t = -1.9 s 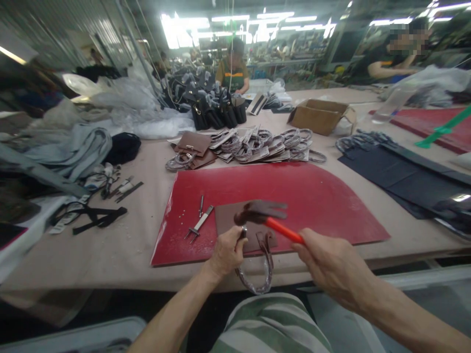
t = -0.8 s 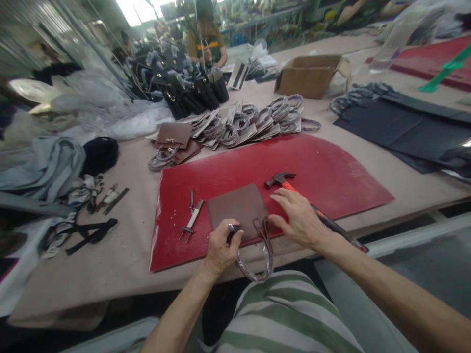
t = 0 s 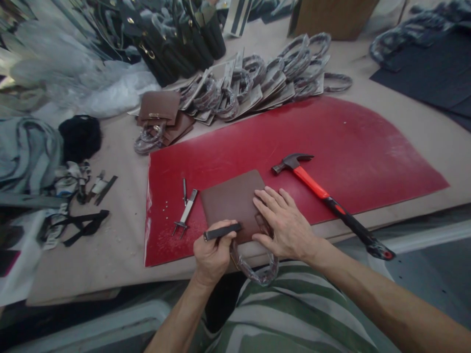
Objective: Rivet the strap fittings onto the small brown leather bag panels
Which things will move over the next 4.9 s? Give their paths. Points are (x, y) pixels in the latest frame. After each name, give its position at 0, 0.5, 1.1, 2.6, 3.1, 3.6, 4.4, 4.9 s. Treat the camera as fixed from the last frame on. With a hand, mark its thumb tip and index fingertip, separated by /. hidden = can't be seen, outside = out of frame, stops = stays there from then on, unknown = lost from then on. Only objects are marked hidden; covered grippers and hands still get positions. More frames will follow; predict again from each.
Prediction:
claw hammer with orange and black handle: (322, 194) (322, 194) (322, 194) (322, 191) (345, 188) (329, 192) (317, 196) (317, 196)
flat black steel punch: (222, 231) (229, 234) (232, 233) (240, 223) (244, 218) (243, 220) (244, 222) (201, 210)
left hand: (231, 230)/(233, 224) (237, 231)/(240, 227) (238, 231)/(242, 235) (244, 226)/(247, 222) (245, 225)/(248, 220) (245, 226)/(248, 222) (244, 226)/(248, 223) (211, 213)/(213, 209)
right hand: (256, 235)/(254, 201) (255, 236)/(254, 201) (255, 235)/(253, 201) (322, 196)/(324, 192) (330, 212)/(331, 227) unknown

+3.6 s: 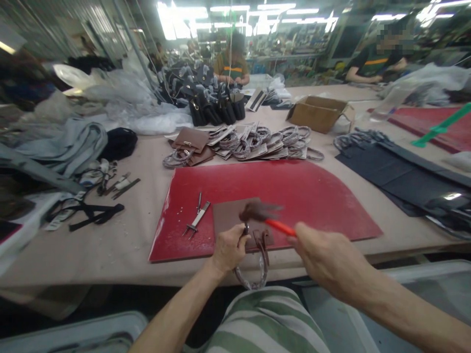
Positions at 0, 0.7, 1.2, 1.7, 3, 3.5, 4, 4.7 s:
flat black steel punch: (245, 229) (245, 231) (216, 214) (179, 206) hidden (194, 199) stops
thin round hole punch: (199, 201) (199, 201) (199, 201) (199, 201) (196, 198) (228, 220) (235, 221) (202, 206)
left hand: (245, 235)/(248, 232) (245, 235)/(247, 233) (224, 218)/(223, 217) (185, 208)/(182, 212) (198, 196)/(196, 202) (233, 220)/(227, 219) (236, 219)/(233, 220) (204, 203)/(197, 201)

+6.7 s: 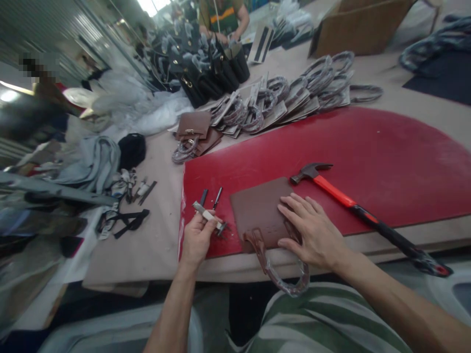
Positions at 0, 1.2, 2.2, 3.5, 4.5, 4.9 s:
flat black steel punch: (202, 200) (197, 201) (246, 221) (251, 226) (260, 228) (261, 228)
two-pronged metal punch: (210, 218) (223, 206) stops
left hand: (216, 218)/(213, 214) (202, 198)/(198, 203) (254, 225)/(243, 214) (257, 228)/(251, 222) (264, 230)/(266, 227) (267, 231)/(269, 227)
right hand: (281, 237)/(278, 207) (280, 238)/(278, 208) (280, 241)/(278, 209) (279, 242)/(277, 208) (279, 241)/(277, 209) (331, 210)/(334, 195)

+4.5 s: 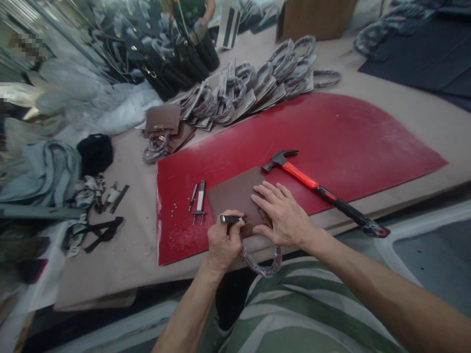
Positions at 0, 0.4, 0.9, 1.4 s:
right hand: (255, 228)/(251, 197) (298, 192)/(301, 178) (299, 187)/(312, 201) unknown

